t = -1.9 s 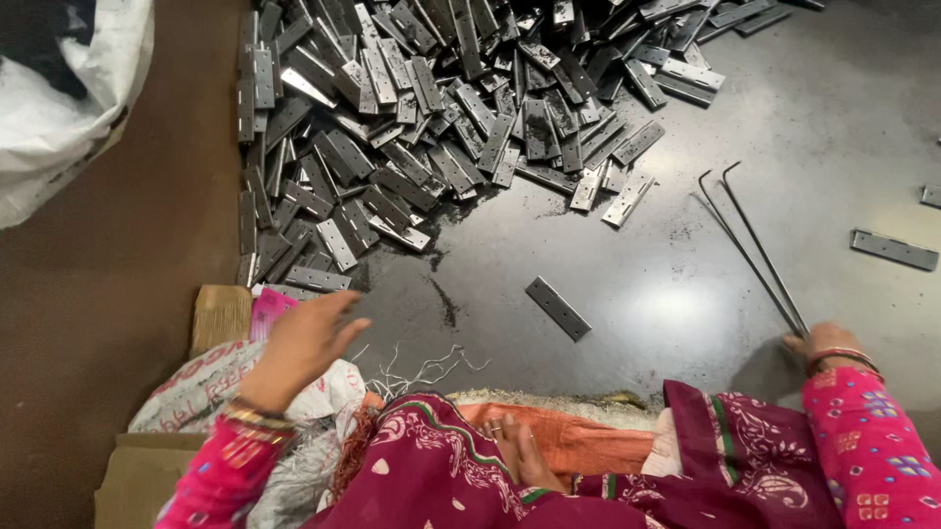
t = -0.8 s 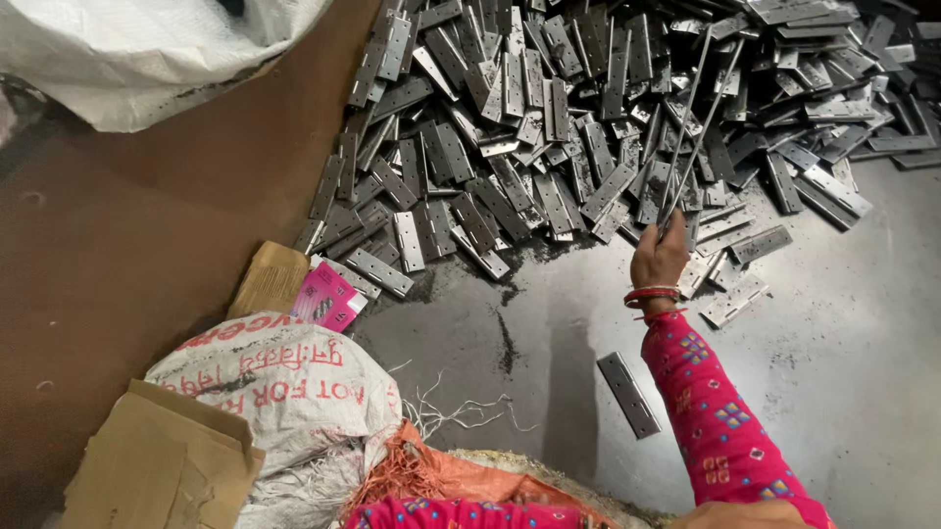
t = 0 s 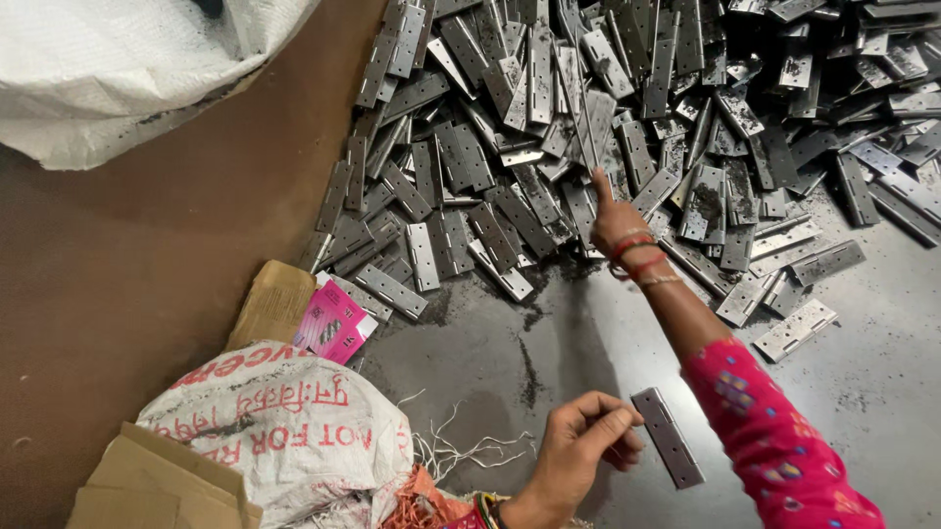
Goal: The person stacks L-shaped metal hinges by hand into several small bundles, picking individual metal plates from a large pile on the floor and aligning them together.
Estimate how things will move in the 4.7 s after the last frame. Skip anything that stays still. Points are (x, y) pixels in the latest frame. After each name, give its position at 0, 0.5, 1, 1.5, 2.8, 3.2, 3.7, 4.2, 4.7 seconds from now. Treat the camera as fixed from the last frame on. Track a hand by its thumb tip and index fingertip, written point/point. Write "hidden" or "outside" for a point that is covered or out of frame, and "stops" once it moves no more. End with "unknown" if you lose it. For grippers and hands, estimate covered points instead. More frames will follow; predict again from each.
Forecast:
two-pronged metal wire hook: (582, 121) (644, 292) (507, 90) (588, 283) (641, 232) (637, 325) (823, 346) (888, 383) (888, 383)
left hand: (624, 413)/(636, 423) (635, 432)/(644, 445) (602, 419)/(609, 429) (603, 419)/(610, 427) (580, 429)/(583, 431) (528, 376)/(517, 355) (500, 338)/(471, 311) (476, 377)/(424, 366) (524, 391)/(478, 370)
right hand: (604, 214)/(601, 161) (663, 380)/(675, 339) (526, 156)/(524, 121) (640, 371)/(632, 329) (673, 327)/(670, 283) (665, 429)/(672, 381) (726, 441)/(766, 439) (621, 450)/(652, 441) (593, 443)/(628, 431)

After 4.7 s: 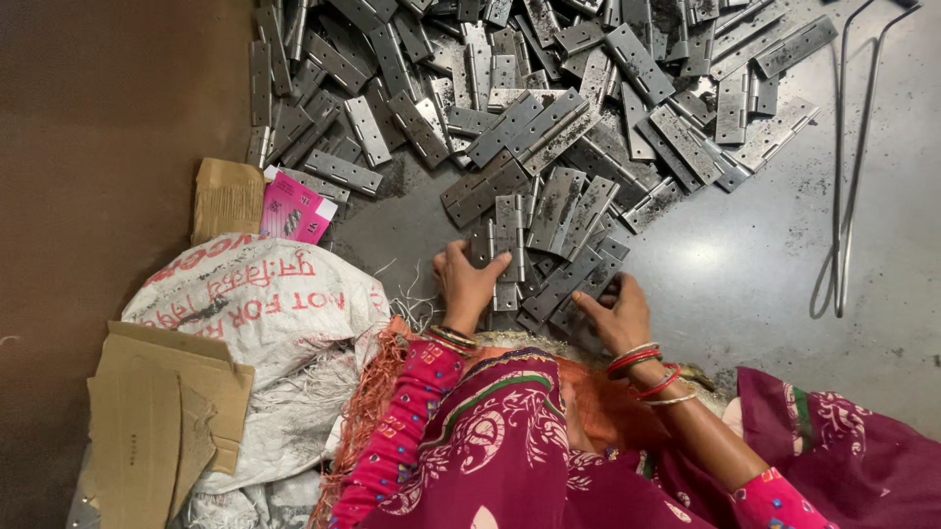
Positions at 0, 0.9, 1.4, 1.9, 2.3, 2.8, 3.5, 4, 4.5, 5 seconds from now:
bundle of steel hinges: (541, 264) (541, 265) (556, 267) (606, 238) (631, 299) (632, 274) (653, 279) (678, 277) (695, 281) (707, 277)
left hand: (505, 258)/(461, 249) (538, 270)/(493, 257) (567, 299)/(548, 268) (601, 286)/(581, 226) (621, 326)/(618, 242) (616, 292)/(619, 254) (628, 284)/(651, 249) (660, 284)/(686, 235) (655, 293)/(694, 224) (653, 278)/(681, 239)
right hand: (577, 293)/(611, 278) (584, 282)/(585, 280) (575, 281)/(580, 276) (614, 283)/(624, 234) (621, 319)/(637, 248) (625, 295)/(641, 254) (635, 303)/(651, 258) (646, 303)/(676, 251) (668, 309)/(703, 244) (676, 298)/(701, 251)

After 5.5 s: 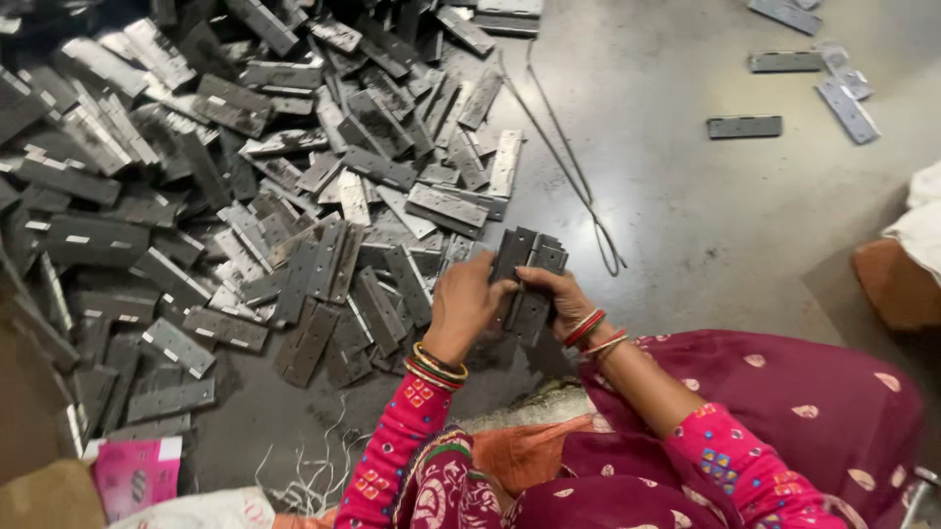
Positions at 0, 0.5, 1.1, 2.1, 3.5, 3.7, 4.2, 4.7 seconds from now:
bundle of steel hinges: (526, 279) (767, 100) hidden hidden hidden hidden hidden hidden
bundle of steel hinges: hidden hidden (433, 284) (404, 301) (441, 337) (442, 345) (444, 298) (488, 288)
left hand: (512, 287)/(494, 266) (476, 290)/(462, 270) (449, 309)/(426, 299) (361, 304)/(340, 326) (442, 344)/(417, 340) (444, 355)/(429, 342) (451, 337)/(428, 321) (483, 317)/(461, 270)
right hand: (527, 273)/(518, 265) (800, 66)/(768, 65) (482, 268)/(519, 262) (438, 278)/(462, 264) (455, 330)/(466, 328) (452, 344)/(464, 328) (474, 322)/(466, 281) (492, 318)/(481, 270)

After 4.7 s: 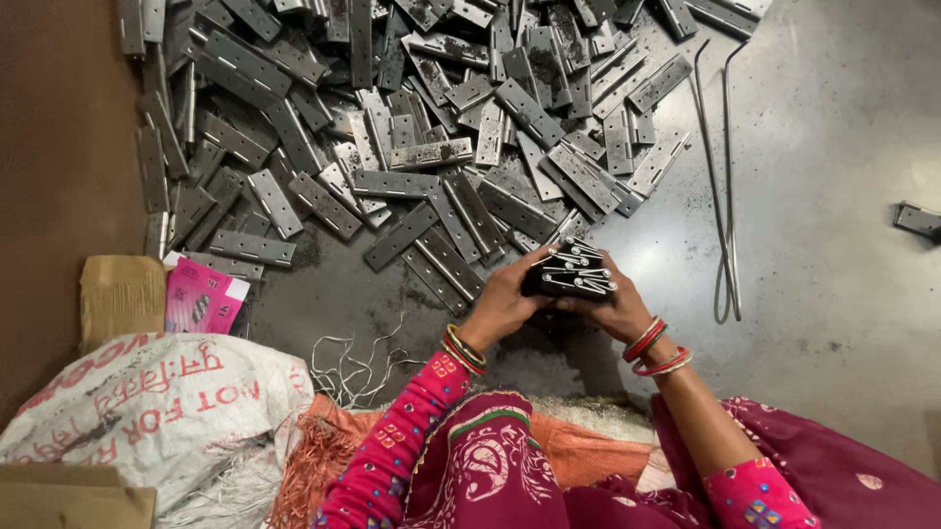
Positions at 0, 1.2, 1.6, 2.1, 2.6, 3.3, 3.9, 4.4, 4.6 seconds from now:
bundle of steel hinges: (570, 276) (606, 266) (654, 261) (636, 258) (626, 255) (836, 236) hidden hidden hidden
left hand: (552, 300)/(553, 247) (604, 286)/(598, 238) (629, 299)/(630, 193) (610, 268)/(633, 225) (610, 287)/(629, 222) (734, 300)/(759, 236) (572, 306)/(563, 278) (430, 243)/(395, 225) (430, 241)/(401, 231)
right hand: (561, 305)/(570, 255) (607, 278)/(627, 241) (630, 305)/(675, 218) (620, 278)/(638, 237) (611, 284)/(634, 236) (934, 237)/(889, 221) (651, 210)/(680, 195) (558, 188)/(594, 170) (555, 204)/(596, 187)

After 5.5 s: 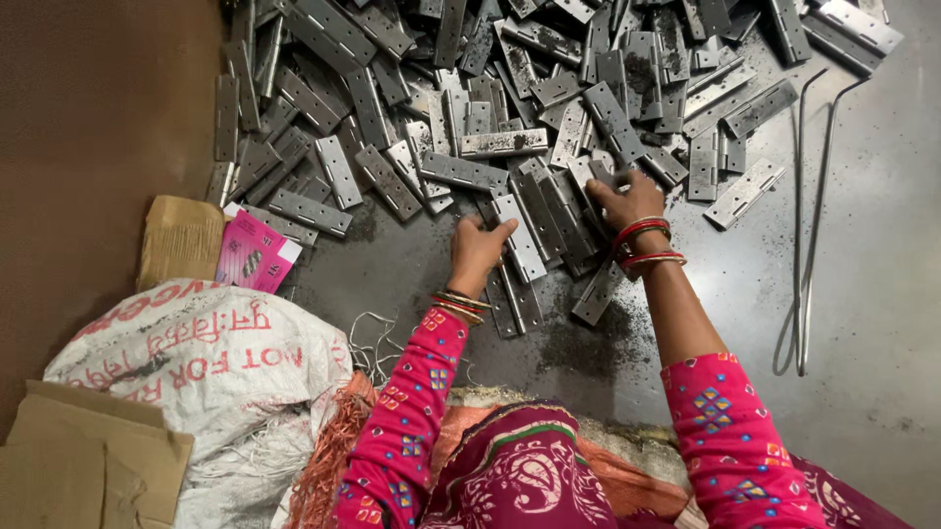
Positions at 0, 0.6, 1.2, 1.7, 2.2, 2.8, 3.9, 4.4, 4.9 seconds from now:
bundle of steel hinges: (547, 220) (534, 228) (527, 230) (534, 253) (562, 181) (545, 230) (524, 242) (533, 236) (562, 217)
left hand: (514, 223)/(496, 227) (509, 222)/(496, 226) (524, 229)/(513, 224) (538, 257)/(531, 240) (547, 246)/(501, 185) (531, 256)/(538, 211) (523, 263)/(521, 217) (521, 257)/(512, 190) (535, 248)/(536, 188)
right hand: (586, 183)/(615, 186) (554, 212)/(587, 189) (530, 213)/(554, 210) (546, 246)/(556, 235) (570, 243)/(590, 179) (544, 262)/(556, 203) (524, 269)/(531, 228) (533, 261)/(539, 207) (552, 248)/(559, 202)

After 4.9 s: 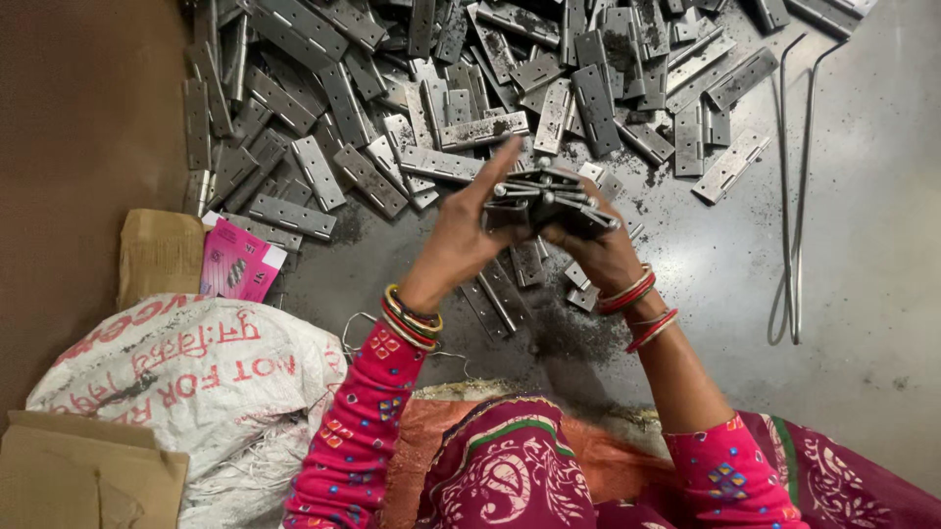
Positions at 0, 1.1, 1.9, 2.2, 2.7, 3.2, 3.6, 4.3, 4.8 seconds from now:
bundle of steel hinges: (550, 203) (646, 218) (639, 267) (864, 259) outside outside hidden hidden hidden
small stack of steel hinges: hidden hidden hidden hidden (570, 253) (594, 248) (600, 258) (705, 258) (629, 282)
steel hinge: (590, 200) (590, 200) (590, 200) (590, 200) (590, 200) (591, 211) (577, 201) (610, 223) (663, 274)
left hand: (525, 237)/(521, 176) (593, 232)/(606, 190) (670, 289)/(669, 273) (639, 280)/(637, 233) (550, 232)/(535, 207) (560, 214)/(543, 196) (551, 208)/(545, 203) (565, 226)/(564, 223) (607, 239)/(606, 230)
right hand: (542, 236)/(546, 188) (625, 244)/(646, 198) (697, 288)/(663, 258) outside/(931, 245) (740, 216)/(742, 217) (570, 263)/(633, 234) (619, 247)/(631, 239) (769, 240)/(725, 219) (655, 244)/(633, 247)

